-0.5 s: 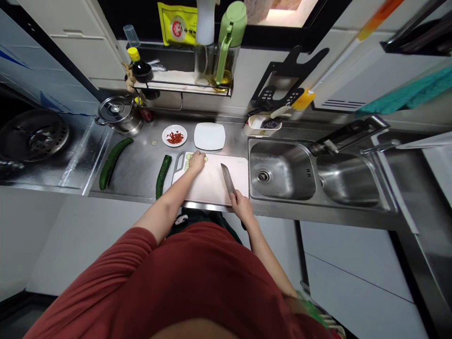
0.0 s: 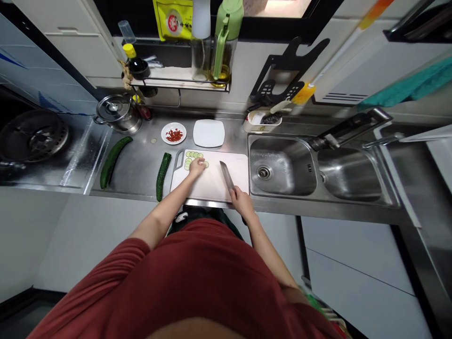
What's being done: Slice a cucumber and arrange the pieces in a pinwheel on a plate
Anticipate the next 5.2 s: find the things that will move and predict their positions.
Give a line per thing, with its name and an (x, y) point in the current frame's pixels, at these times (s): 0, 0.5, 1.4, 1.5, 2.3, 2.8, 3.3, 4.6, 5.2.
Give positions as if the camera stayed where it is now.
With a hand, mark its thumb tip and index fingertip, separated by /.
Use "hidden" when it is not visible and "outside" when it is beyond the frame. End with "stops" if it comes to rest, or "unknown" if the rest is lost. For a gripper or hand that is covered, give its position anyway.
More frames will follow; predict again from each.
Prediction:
kitchen knife: (228, 180) (220, 183) (216, 186) stops
cucumber slice: (206, 164) (207, 172) stops
left hand: (204, 165)/(204, 160) (203, 173)/(206, 170) (203, 170)/(202, 169) stops
right hand: (231, 191)/(232, 192) (225, 194)/(226, 195) (222, 196)/(223, 196) (222, 196)/(223, 196) (221, 194)/(221, 193) (221, 194)/(220, 192) (224, 199)/(224, 198) stops

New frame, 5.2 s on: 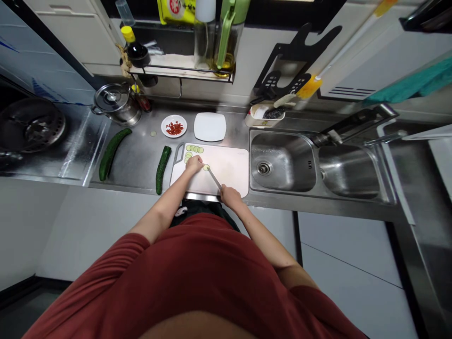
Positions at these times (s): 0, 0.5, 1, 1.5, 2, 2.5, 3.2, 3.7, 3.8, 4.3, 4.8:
kitchen knife: (215, 180) (214, 178) (215, 181) (219, 186) (231, 176) (233, 169) stops
cucumber slice: (206, 167) (206, 167) (206, 167) (207, 168) (207, 167) (207, 167) (207, 168) (192, 165) (192, 164) stops
left hand: (204, 165)/(201, 163) (203, 165)/(201, 163) (202, 166)/(202, 164) (203, 166)/(202, 164) (204, 166)/(203, 164) (205, 166)/(205, 166) (204, 166)/(206, 164) (188, 165)/(188, 161) (187, 165)/(187, 161) stops
right hand: (222, 192)/(222, 190) (221, 189)/(220, 187) (223, 193)/(222, 192) (224, 197)/(225, 196) (233, 186)/(233, 187) (233, 178)/(235, 179) stops

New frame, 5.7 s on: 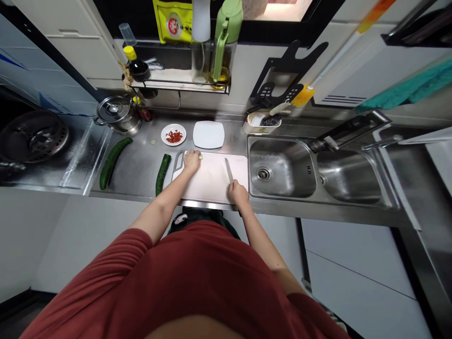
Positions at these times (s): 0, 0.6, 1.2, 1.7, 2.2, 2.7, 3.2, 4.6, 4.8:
kitchen knife: (230, 174) (230, 174) (228, 175) (224, 183) (217, 185) stops
cucumber slice: (201, 156) (203, 160) (207, 169) stops
left hand: (199, 158)/(201, 155) (199, 161)/(202, 159) (203, 170)/(206, 167) (202, 169)/(203, 167) stops
right hand: (232, 184)/(233, 185) (232, 184)/(233, 185) (231, 184)/(232, 185) (230, 194)/(232, 194) (223, 194)/(224, 194) stops

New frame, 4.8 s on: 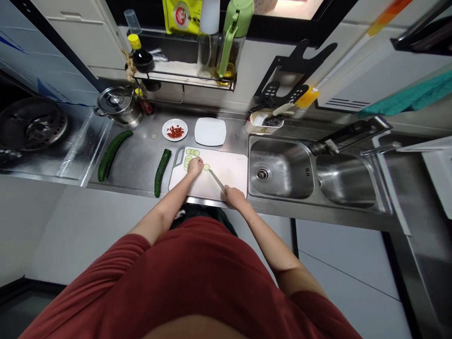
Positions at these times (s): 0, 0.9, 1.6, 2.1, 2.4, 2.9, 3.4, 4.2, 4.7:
kitchen knife: (218, 183) (216, 177) (217, 180) (216, 177) (215, 177) (216, 178) (219, 183) (230, 176) (230, 172)
right hand: (223, 191)/(225, 191) (223, 186)/(222, 185) (224, 190)/(224, 189) (223, 186)/(221, 185) (223, 186)/(221, 185) (224, 188)/(222, 187) (226, 194)/(226, 192) (232, 186)/(232, 187) (230, 181)/(231, 183)

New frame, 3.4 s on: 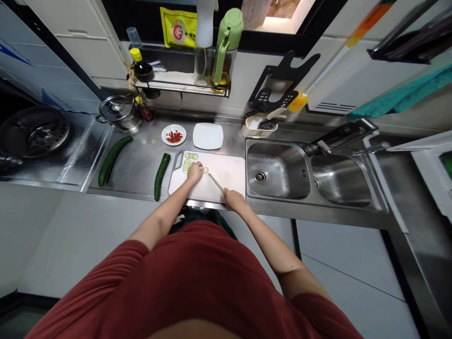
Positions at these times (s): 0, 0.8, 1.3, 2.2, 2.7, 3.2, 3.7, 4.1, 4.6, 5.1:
kitchen knife: (218, 186) (228, 178) (228, 175) stops
cucumber slice: (206, 170) (205, 170) (206, 169) (198, 172) (185, 174) (185, 174) hidden hidden hidden hidden
cucumber slice: (196, 156) (196, 156) (196, 156) (196, 156) (196, 156) (196, 156) (196, 156) (195, 155) (195, 157) (204, 165)
left hand: (202, 169)/(202, 167) (202, 170)/(203, 166) (204, 170)/(205, 169) (197, 173)/(196, 172) (182, 173)/(183, 172) (182, 173)/(183, 173) (188, 166)/(187, 161) (196, 157)/(197, 154) (194, 157)/(196, 156) (204, 167)/(201, 166)
right hand: (225, 196)/(225, 194) (230, 188)/(231, 189) (228, 183)/(229, 185) stops

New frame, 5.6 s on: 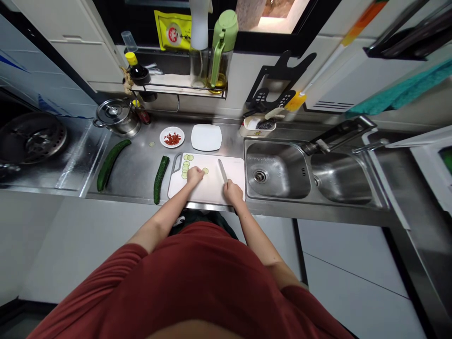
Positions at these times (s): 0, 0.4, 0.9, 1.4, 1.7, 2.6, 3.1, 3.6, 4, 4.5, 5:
kitchen knife: (224, 175) (215, 182) stops
right hand: (227, 184)/(227, 184) (220, 191)/(221, 192) stops

